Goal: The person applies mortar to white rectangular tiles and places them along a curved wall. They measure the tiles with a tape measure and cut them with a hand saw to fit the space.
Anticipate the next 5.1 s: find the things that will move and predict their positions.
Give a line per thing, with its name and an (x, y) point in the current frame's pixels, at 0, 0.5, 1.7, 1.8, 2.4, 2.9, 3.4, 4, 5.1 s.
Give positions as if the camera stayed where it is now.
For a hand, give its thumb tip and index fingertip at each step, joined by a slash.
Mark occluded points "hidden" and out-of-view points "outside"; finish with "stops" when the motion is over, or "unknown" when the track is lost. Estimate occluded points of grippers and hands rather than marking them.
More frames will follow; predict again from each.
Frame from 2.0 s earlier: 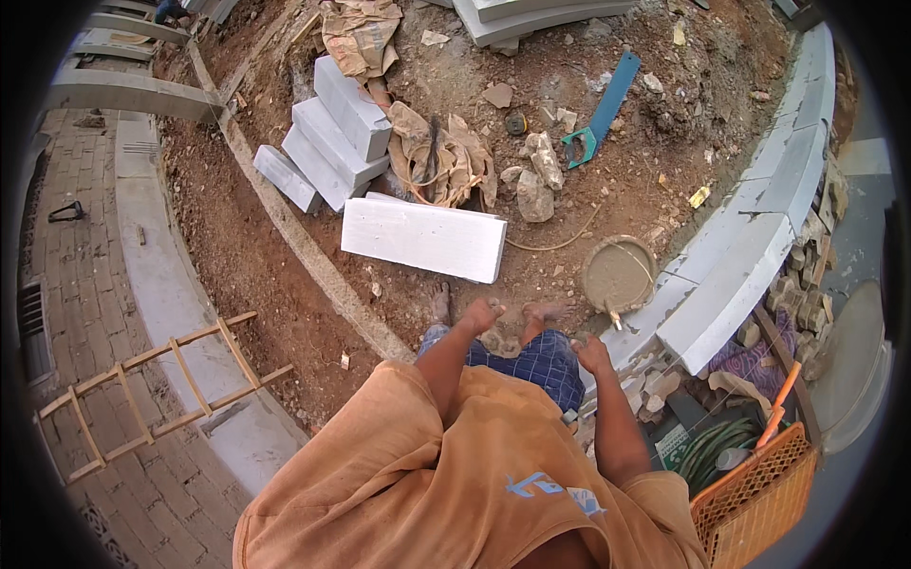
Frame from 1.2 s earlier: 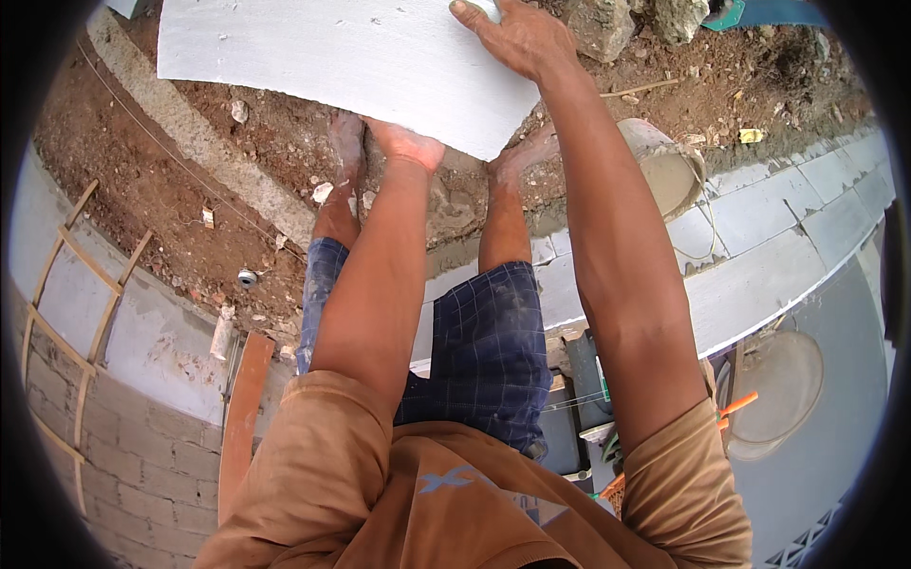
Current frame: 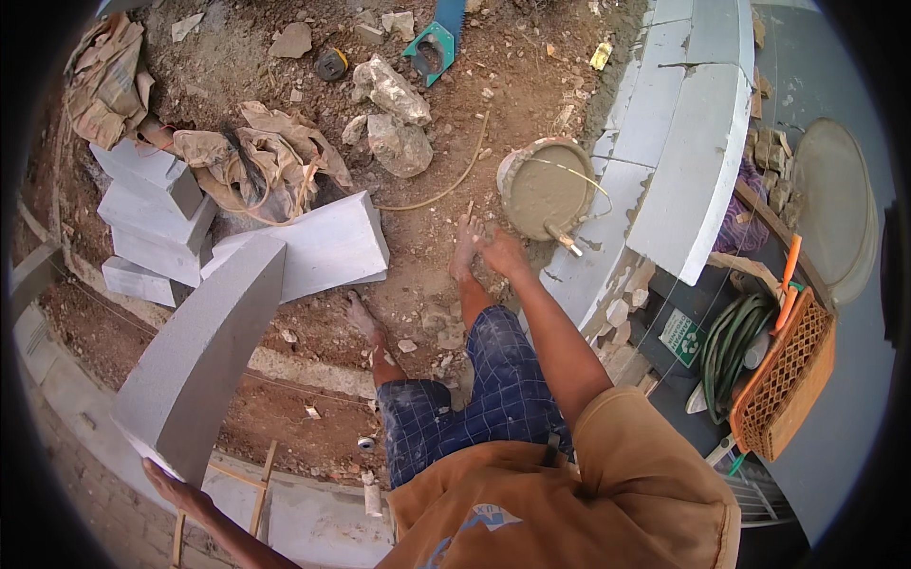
long white rectangular block: (199, 363) (193, 358) (172, 457) (170, 461) (172, 454) (172, 435) (176, 418) (198, 360) (197, 380)
mortar trowel: (564, 239) (534, 220) (132, 408) (132, 395) (171, 409) (146, 377) (386, 239) (555, 217) (525, 228)
left hand: (145, 462)/(142, 453) (144, 467)/(125, 462) (216, 439)/(157, 420) (218, 439)/(156, 422) (224, 432)/(160, 405) (228, 425)/(166, 398) (217, 467)/(160, 426) (213, 456)/(156, 430) (241, 388)/(231, 370)
right hand: (477, 244)/(490, 230) (543, 243)/(552, 233) (194, 469)/(163, 437) (167, 438)/(144, 414) (200, 447)/(175, 440) (201, 446)/(174, 438) (386, 355)/(407, 321) (534, 240)/(554, 227) (182, 286)/(203, 279)

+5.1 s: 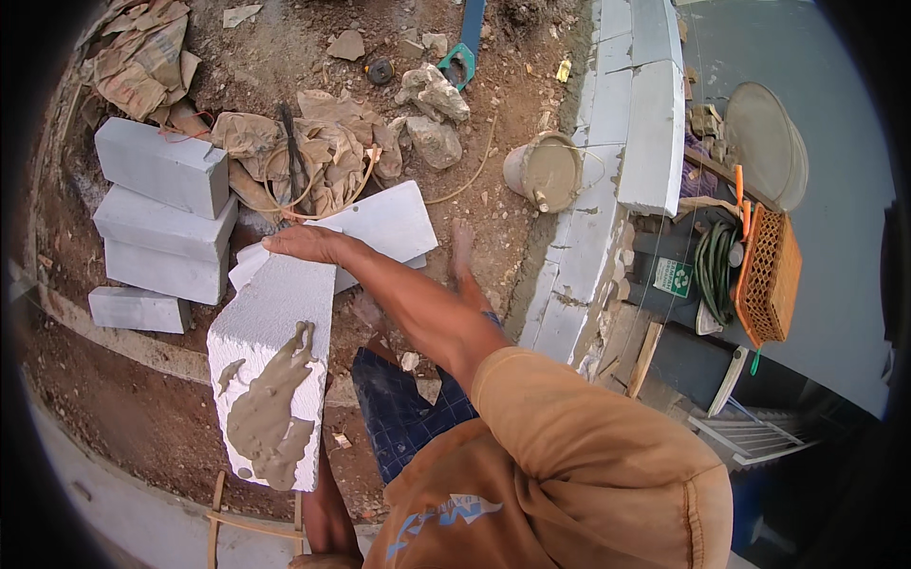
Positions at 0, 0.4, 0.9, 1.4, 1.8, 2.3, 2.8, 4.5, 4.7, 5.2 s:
long white rectangular block: (273, 363) (180, 410) (710, 488) (740, 343) (710, 382) (649, 360) (636, 319) (646, 296) (644, 296) (617, 296)
left hand: (321, 374)/(297, 364) (217, 450)/(212, 407) (434, 342)/(460, 306) (679, 363)/(678, 358) (595, 332)/(580, 322) (360, 432)/(348, 428) (389, 462)/(369, 452) (496, 393)/(475, 386) (492, 383)/(472, 376) (622, 293)/(603, 270)
right hand: (267, 242)/(276, 250) (390, 232)/(349, 235) outside/(769, 463) (734, 450)/(774, 389) (693, 396)/(728, 371) (636, 365)/(661, 342) (620, 328)/(643, 305) (627, 304)/(652, 283) (627, 303)/(650, 282) (613, 365)/(607, 362)

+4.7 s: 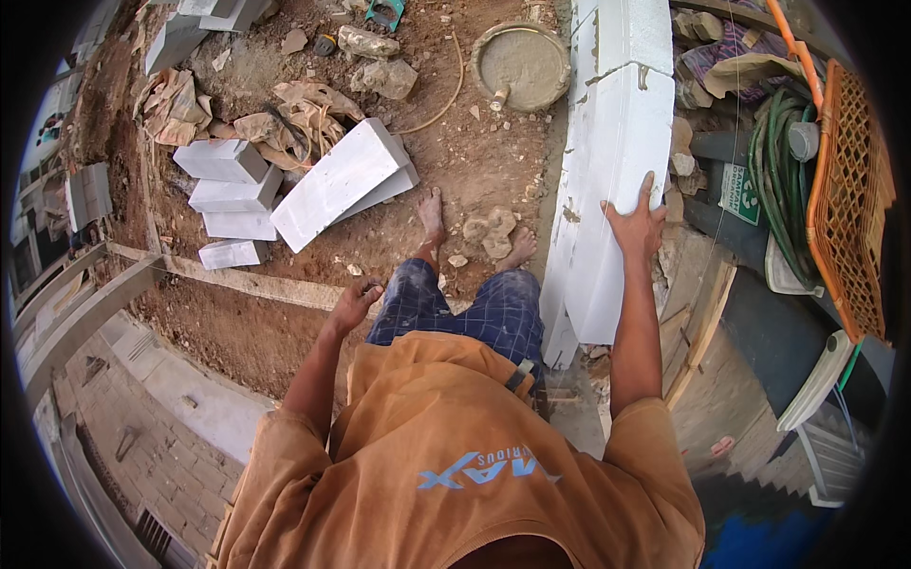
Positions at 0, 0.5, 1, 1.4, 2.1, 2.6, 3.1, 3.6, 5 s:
long white rectangular block: (619, 192) (596, 195) (593, 196) (599, 200) (593, 192) (607, 225) (615, 197) (625, 169) (625, 169)
left hand: (382, 291)/(381, 284) (582, 189)/(558, 161) (630, 166)/(614, 146) (632, 165)/(614, 150) (634, 166)/(614, 152) (638, 168)/(620, 149) (613, 164)/(574, 133) (495, 222)/(471, 171) (439, 312)/(446, 320)
right hand: (609, 206)/(652, 175) (621, 300)/(623, 296) (608, 302)/(606, 305) (598, 375)/(572, 363) (612, 328)/(587, 305) (606, 245)/(652, 216) (605, 233)/(639, 208) (478, 202)/(442, 197) (337, 55)/(326, 33)

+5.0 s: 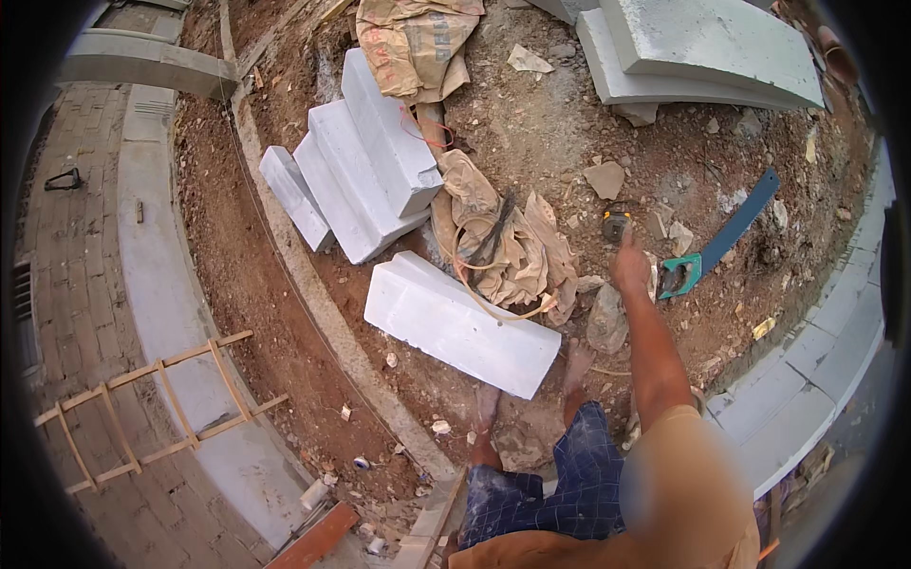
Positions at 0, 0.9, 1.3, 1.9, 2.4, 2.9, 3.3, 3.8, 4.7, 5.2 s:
yellow and black tape measure: (616, 225) (539, 465) (504, 540) outside outside outside outside (645, 560) (605, 532) (607, 526)
left hand: (453, 520)/(448, 517) (498, 429)/(505, 418) (522, 527)/(535, 515) outside outside outside outside (643, 530)/(649, 520) (595, 539)/(602, 529) (595, 535)/(602, 525)
right hand: (618, 258)/(638, 224) (545, 463)/(531, 442) (520, 563)/(555, 526) outside outside outside outside outside (469, 501)/(463, 485) (465, 528)/(457, 511)

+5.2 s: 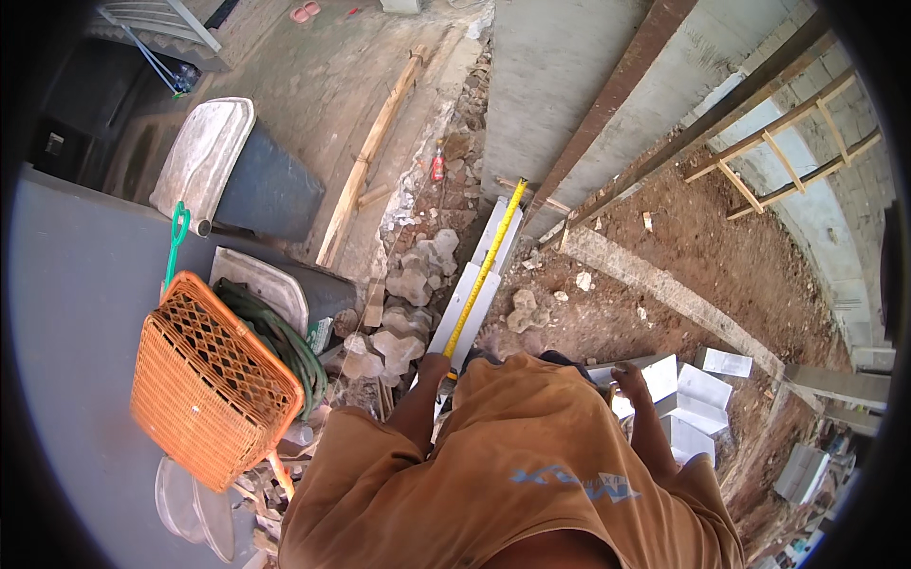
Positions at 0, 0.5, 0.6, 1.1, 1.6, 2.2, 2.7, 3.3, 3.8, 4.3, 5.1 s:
yellow and black tape measure: (448, 377) (448, 379) (448, 379) (440, 386) (435, 381) (421, 375) (424, 377) (541, 322) (600, 263) (723, 290) (732, 344)
left hand: (444, 358)/(441, 362) (446, 360)/(442, 363) (444, 360)/(441, 364) (442, 364)/(439, 364) (439, 363)/(434, 363) (426, 356)/(424, 355) (444, 358)/(441, 362) (530, 317)/(522, 324) (620, 269)/(607, 271) (702, 299)/(701, 286) (717, 349)/(715, 343)
right hand: (612, 370)/(616, 365) (615, 375)/(619, 370) (615, 377)/(618, 373) (609, 393)/(613, 388) (623, 395)/(625, 390) (642, 400)/(644, 396) (653, 404)/(653, 403) (629, 437)/(625, 438) (631, 444)/(624, 448) (629, 453)/(612, 457) (631, 408)/(624, 403)

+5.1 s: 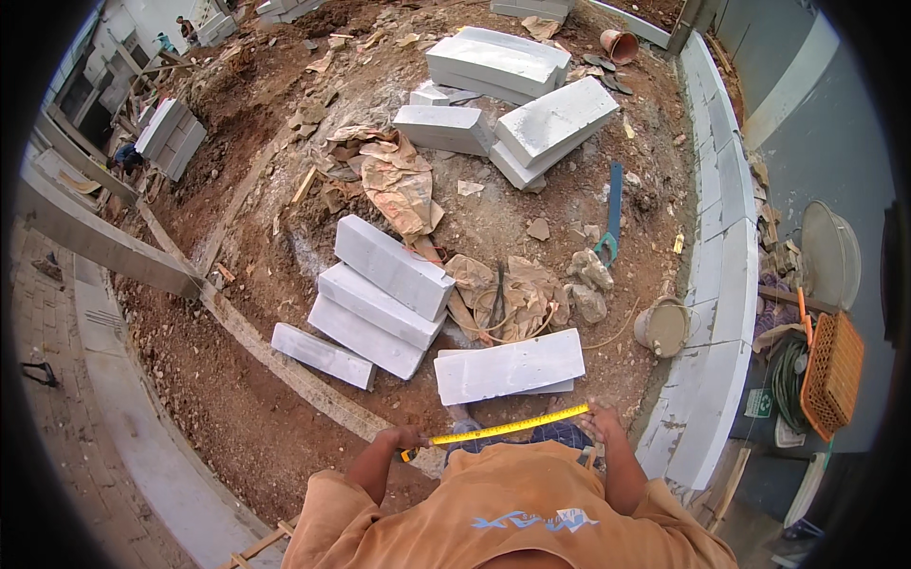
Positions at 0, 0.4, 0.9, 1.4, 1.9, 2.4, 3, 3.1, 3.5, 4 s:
yellow and black tape measure: (408, 452) (461, 423) (533, 369) (578, 235) (557, 208) (482, 185) (485, 194) (498, 171) (548, 106) (547, 104)
shorter white cut block: (444, 128) (444, 128) (444, 128) (444, 128) (425, 124) (454, 81) (551, 84) (553, 91) (555, 90) (559, 81)
left hand: (433, 445)/(424, 444) (483, 410)/(466, 403) (515, 331)/(531, 324) (556, 212)/(571, 212) (544, 188)/(556, 203) (457, 177)/(476, 178) (463, 178)/(479, 192) (478, 157)/(493, 173) (541, 92)/(538, 116) (574, 86)/(546, 111)
right hand: (588, 399)/(588, 399) (620, 370)/(617, 370) (666, 312)/(660, 315) (542, 157)/(544, 135) (461, 142)/(444, 117) (476, 69)/(473, 70) (593, 79)/(574, 79) (592, 84)/(572, 86) (582, 90)/(570, 86) (562, 107)/(558, 111)

